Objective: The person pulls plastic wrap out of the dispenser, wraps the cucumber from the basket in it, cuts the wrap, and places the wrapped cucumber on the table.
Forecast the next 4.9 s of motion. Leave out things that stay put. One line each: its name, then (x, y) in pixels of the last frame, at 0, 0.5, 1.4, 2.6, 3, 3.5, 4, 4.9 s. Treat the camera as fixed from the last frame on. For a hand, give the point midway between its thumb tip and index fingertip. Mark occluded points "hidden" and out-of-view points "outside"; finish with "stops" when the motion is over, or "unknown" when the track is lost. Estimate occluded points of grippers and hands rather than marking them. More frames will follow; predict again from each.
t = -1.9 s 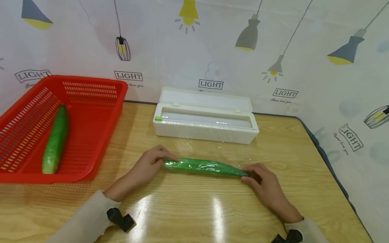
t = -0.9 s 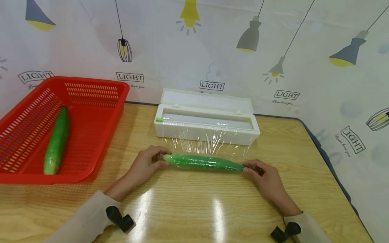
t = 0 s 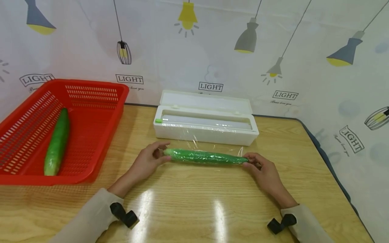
green cucumber: (205, 157) (204, 154) (205, 149) stops
left hand: (173, 149) (173, 149) (172, 145) (170, 141) (169, 141) (168, 140) (168, 139) (166, 120)
right hand: (242, 158) (241, 155) (242, 148) (241, 148) (241, 147) (240, 146) (240, 146) (245, 143)

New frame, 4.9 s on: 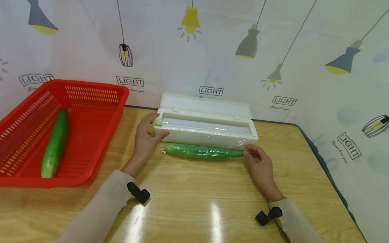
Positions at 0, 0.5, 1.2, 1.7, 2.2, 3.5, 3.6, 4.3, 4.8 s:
small green slide cutter: (159, 124) (159, 124) (159, 124) (158, 123) (158, 124) (161, 124) (161, 124) (164, 125) (169, 125)
right hand: (244, 147) (233, 133) (169, 121) (161, 121) (162, 123) (165, 123) (165, 123) (168, 124) (172, 124)

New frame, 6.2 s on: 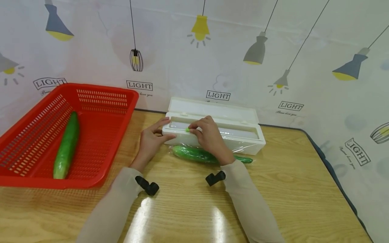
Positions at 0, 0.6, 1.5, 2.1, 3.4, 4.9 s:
small green slide cutter: (188, 130) (196, 131) (206, 132) (210, 133) (219, 134) (237, 136)
right hand: (190, 129) (197, 130) (207, 131) (212, 132) (221, 133) (237, 136)

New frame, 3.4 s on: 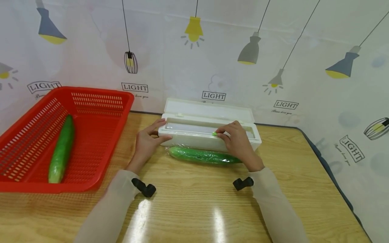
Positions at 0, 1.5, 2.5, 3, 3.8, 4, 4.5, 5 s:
small green slide cutter: (215, 134) (233, 135) (236, 136) (237, 136) (242, 137) (249, 139) stops
right hand: (216, 133) (233, 135) (236, 135) (236, 135) (242, 136) (249, 137) stops

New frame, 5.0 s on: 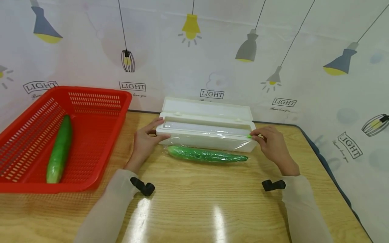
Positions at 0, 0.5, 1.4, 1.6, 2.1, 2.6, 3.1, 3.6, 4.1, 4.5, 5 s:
green cucumber: (207, 155) (207, 155) (207, 155) (207, 155) (207, 155) (206, 155) (205, 161) (205, 168) (205, 170) (202, 171) (201, 169)
clear plastic wrap sheet: (207, 146) (207, 146) (207, 146) (207, 146) (207, 146) (206, 149) (206, 155) (205, 161) (204, 163) stops
left hand: (169, 126) (169, 126) (168, 126) (168, 126) (169, 126) (166, 125) (167, 126) (161, 131) (166, 162) stops
right hand: (250, 135) (250, 135) (255, 135) (255, 136) (248, 146) (241, 158) (240, 164) (240, 168) (240, 172) (239, 173) (240, 167)

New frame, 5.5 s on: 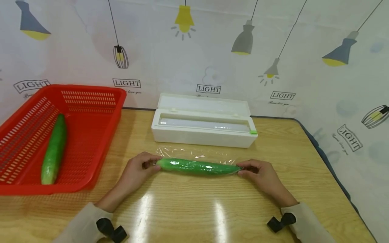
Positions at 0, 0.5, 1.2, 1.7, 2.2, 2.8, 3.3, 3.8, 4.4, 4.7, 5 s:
clear plastic wrap sheet: (198, 161) (196, 162) (197, 163) (197, 163) (196, 164) (197, 165) (196, 165) (196, 165) (198, 169) stops

